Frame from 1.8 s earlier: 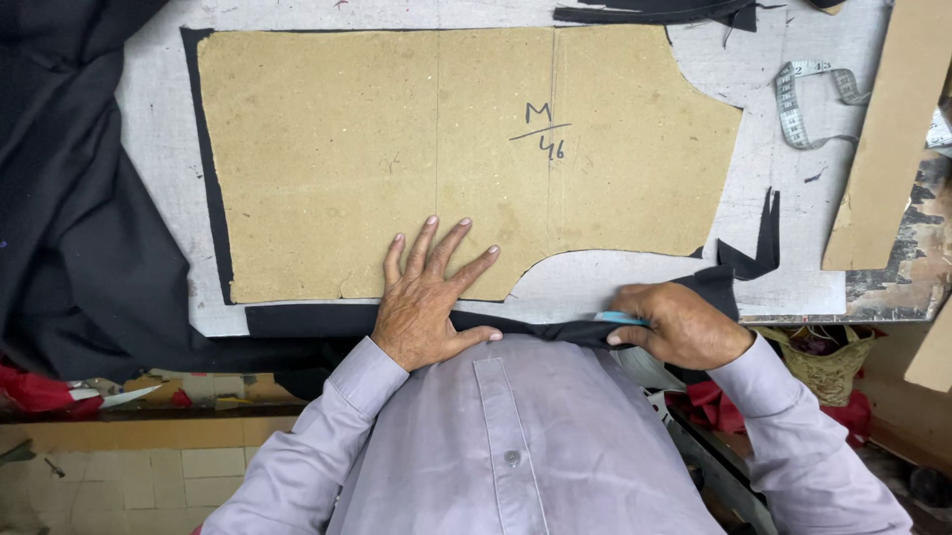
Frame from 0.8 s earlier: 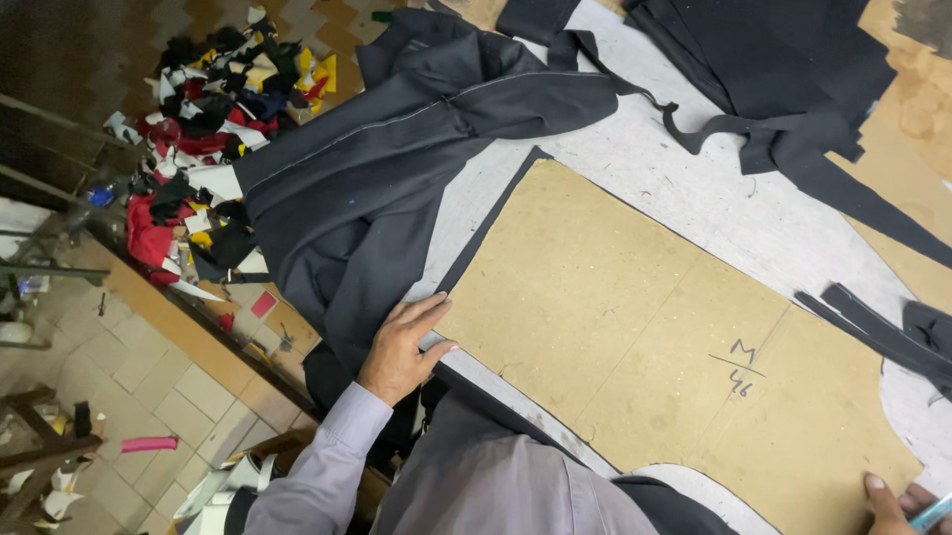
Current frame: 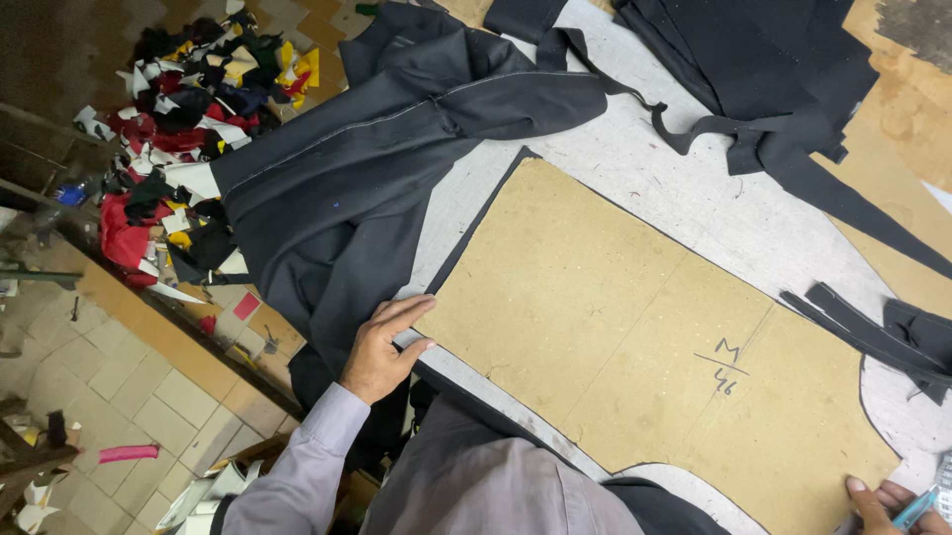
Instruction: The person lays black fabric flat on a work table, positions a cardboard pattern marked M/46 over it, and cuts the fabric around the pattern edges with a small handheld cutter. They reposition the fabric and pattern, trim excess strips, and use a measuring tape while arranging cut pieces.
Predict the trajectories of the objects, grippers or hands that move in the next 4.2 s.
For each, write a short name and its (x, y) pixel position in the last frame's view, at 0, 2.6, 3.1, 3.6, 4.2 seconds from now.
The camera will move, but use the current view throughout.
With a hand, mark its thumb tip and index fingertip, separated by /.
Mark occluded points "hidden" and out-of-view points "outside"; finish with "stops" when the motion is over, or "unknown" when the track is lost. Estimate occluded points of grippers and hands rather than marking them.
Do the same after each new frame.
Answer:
cardboard pattern marked M/46: (647, 330) outside outside outside outside
small teal cutter: (915, 508) outside outside outside outside
black fabric bodice panel: (479, 223) (479, 223) (594, 316) (753, 433) (670, 371)
bunch of black fabric scraps: (885, 334) (885, 334) (885, 334) (885, 334) (924, 359)
right hand: (852, 453)/(886, 465) outside outside (934, 465)/outside (936, 342)/outside

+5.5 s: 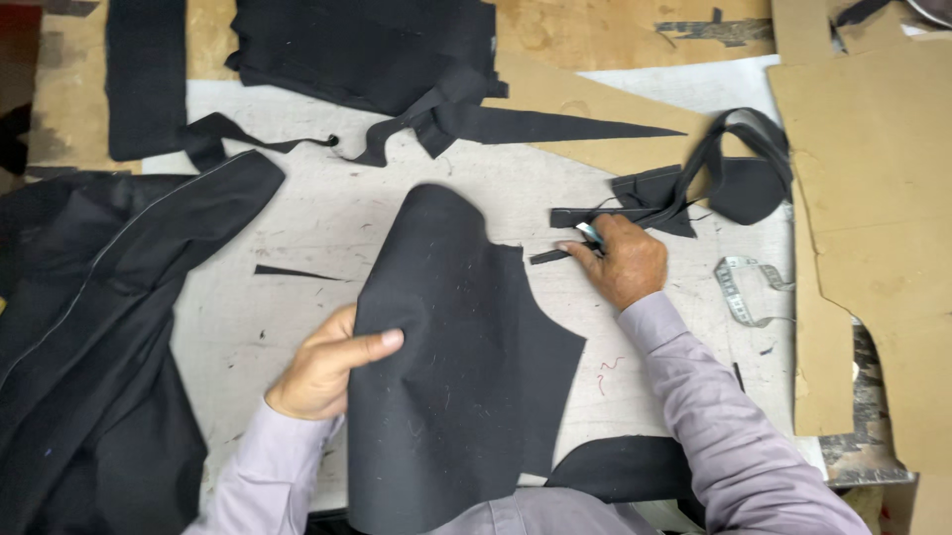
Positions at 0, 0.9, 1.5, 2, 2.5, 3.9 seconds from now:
small teal cutter: (589, 236) (591, 228) (759, 150) (595, 293) (690, 393) (525, 216)
black fabric bodice panel: (446, 364) (586, 137) stops
long tapered black fabric strip: (260, 141) (260, 141) (361, 211) (377, 237) (371, 245) (351, 183)
twisted pointed black fabric strip: (535, 126) (525, 120) (564, 232) (565, 229) (559, 266) (648, 263)
bunch of black fabric scraps: (699, 190) (709, 177) (720, 180) (557, 301) (633, 369) (700, 373)
left hand: (388, 336)/(413, 315) (461, 138)/(464, 89) (535, 292)/(540, 272) (526, 357)/(521, 345) (562, 416)/(562, 386) (478, 200)/(454, 197)
right hand: (561, 243)/(595, 233) (559, 253)/(593, 226) (714, 152)/(755, 124) (558, 301)/(567, 288) (621, 398)/(635, 348) (524, 228)/(524, 204)

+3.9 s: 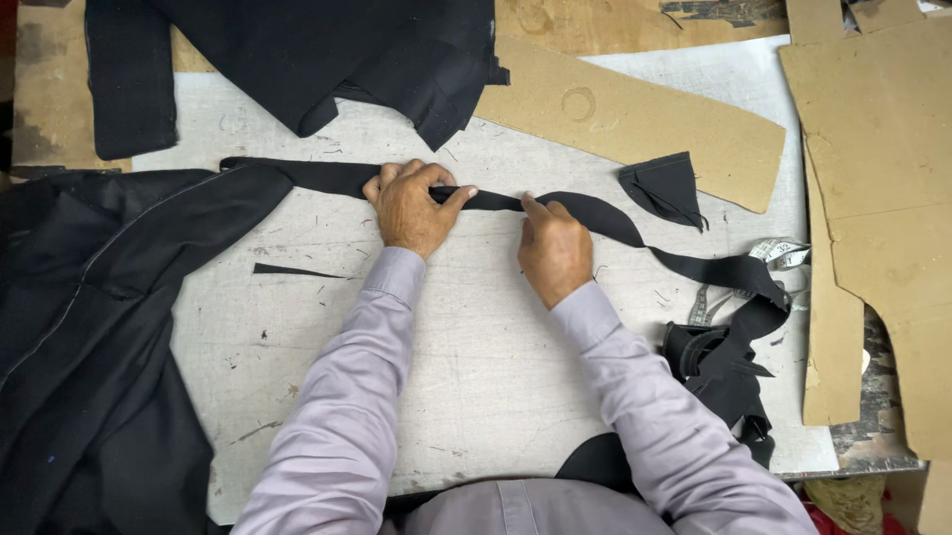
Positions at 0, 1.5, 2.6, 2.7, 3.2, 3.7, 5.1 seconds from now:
small teal cutter: (530, 208) hidden outside outside outside (934, 413) (900, 412)
twisted pointed black fabric strip: (654, 253) outside stops
bunch of black fabric scraps: (711, 364) (712, 365) (894, 394) (895, 379) outside (816, 360) hidden
left hand: (481, 193)/(456, 190) (623, 349)/(625, 321) (631, 380)/(635, 363) (641, 370)/(640, 358) (644, 309)/(642, 299) (790, 376)/(800, 365) (175, 360)/(54, 340)

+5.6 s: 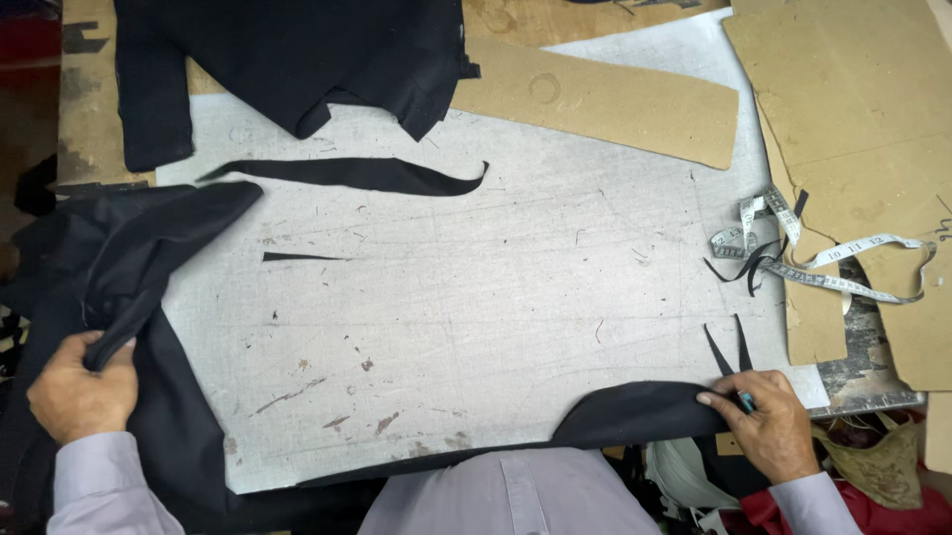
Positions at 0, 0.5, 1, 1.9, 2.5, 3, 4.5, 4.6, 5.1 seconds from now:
small teal cutter: (745, 401) (734, 233) (659, 249) (726, 405) (694, 299) (704, 296) (858, 276) (859, 279) (870, 302)
long black fabric piece with curved edges: (625, 416) (600, 371) (513, 314) (511, 301) (447, 339) (450, 340) (465, 324) stops
long narrow cardboard strip: (781, 186) (781, 186) (781, 186) (781, 186) (781, 186) (781, 186) (781, 186) (781, 186) (746, 161)
white measuring tape: (796, 250) (796, 250) (796, 250) (796, 250) (796, 250) (796, 250) (796, 250) (796, 250) (766, 265)
large crumpled black fabric: (112, 320) (125, 371) stops
left hand: (134, 337)/(101, 338) (502, 445)/(458, 331) (385, 252)/(372, 231) (364, 197)/(342, 209) (253, 391)/(230, 390) (258, 421)/(231, 420) (497, 388)/(480, 327) (503, 390)/(485, 324) (518, 384)/(493, 318)
right hand: (703, 403)/(716, 394) (668, 227)/(694, 225) (618, 260)/(636, 224) (678, 406)/(694, 397) (644, 286)/(663, 251) (652, 304)/(677, 280) (785, 285)/(875, 275) (768, 319)/(861, 282) (733, 327)/(756, 287)

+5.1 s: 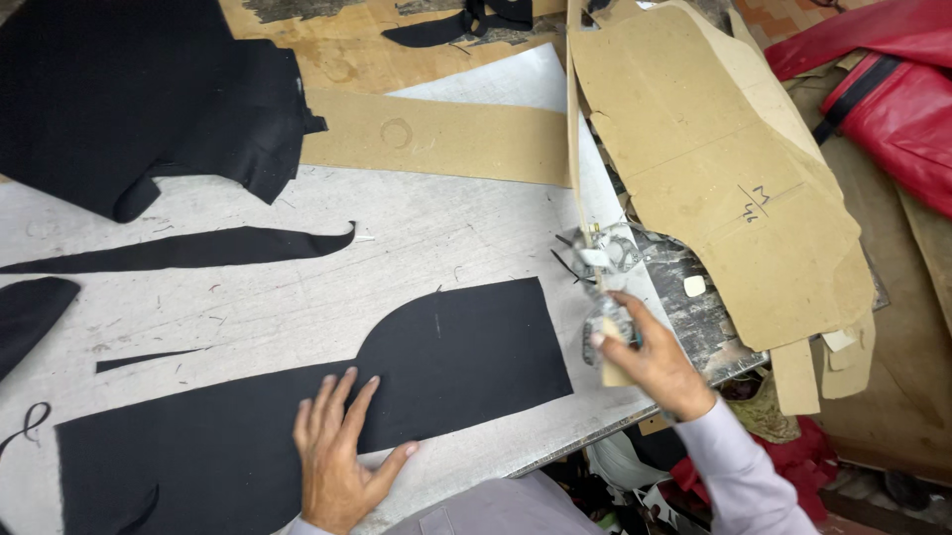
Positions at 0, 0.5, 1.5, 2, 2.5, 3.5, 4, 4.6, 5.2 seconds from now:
small teal cutter: (696, 295) (703, 329) hidden hidden hidden (618, 354) (548, 353) (462, 352) (421, 349)
long narrow cardboard strip: (580, 186) (547, 204) (497, 113) (213, 293) (384, 409) (536, 340) stops
white measuring tape: (607, 282) (595, 305) (585, 365) (628, 168) (594, 198) stops
left hand: (416, 440)/(382, 377) (537, 368)/(490, 300) (468, 72)/(455, 49) (262, 317)/(218, 273) (261, 443)/(238, 428) (366, 421)/(343, 376) stops
right hand: (600, 338)/(615, 294) (654, 295)/(641, 287) (614, 430)/(599, 413) (620, 258)/(641, 202) (590, 357)/(582, 338) (530, 377)/(525, 338) (540, 366)/(540, 330) (420, 349)/(394, 334) (385, 364)/(361, 351)

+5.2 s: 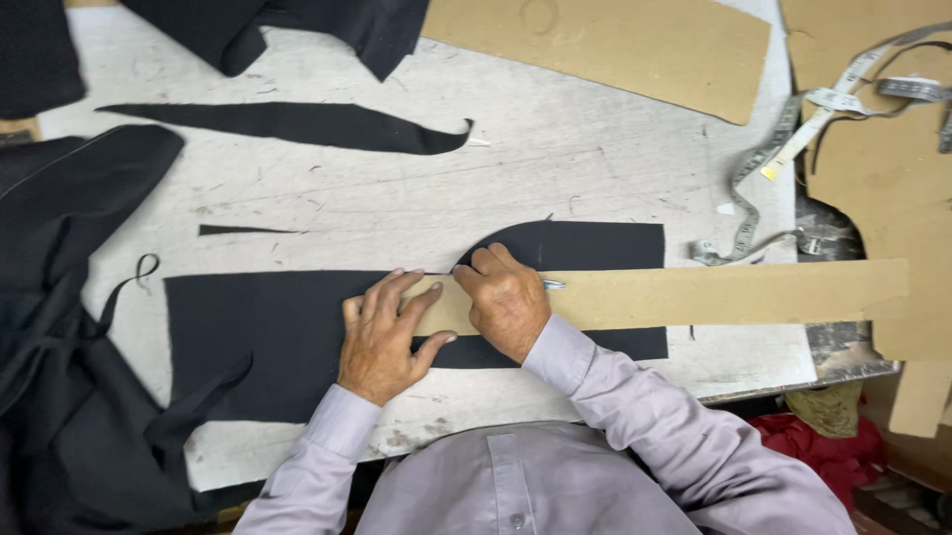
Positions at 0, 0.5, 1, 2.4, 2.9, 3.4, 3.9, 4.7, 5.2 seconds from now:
small teal cutter: (528, 282) (746, 290) (613, 229) (480, 299) (421, 345) (422, 374) stops
long black fabric piece with curved edges: (416, 315) (416, 315) (416, 315) (397, 291) (396, 280) stops
long narrow cardboard strip: (647, 296) (647, 296) (647, 296) (473, 336) (401, 358) (388, 362) (377, 367) (379, 363) (387, 364)
small black fabric piece with one rounded end: hidden hidden (539, 244) (577, 156) stops
left hand: (454, 337)/(436, 290) (457, 341)/(440, 291) (458, 341)/(438, 288) (180, 418)/(160, 391) (189, 426)/(158, 394) (147, 437)/(139, 405) (152, 435)/(128, 400) (165, 432)/(141, 400) (166, 434)/(142, 403)
right hand: (485, 289)/(464, 271) (698, 277)/(681, 268) (599, 260)/(610, 221) (459, 328)/(460, 303) (409, 362)/(400, 329) (405, 379)/(395, 343) (403, 378)/(392, 345) (404, 380)/(403, 339) (408, 381)/(400, 338)

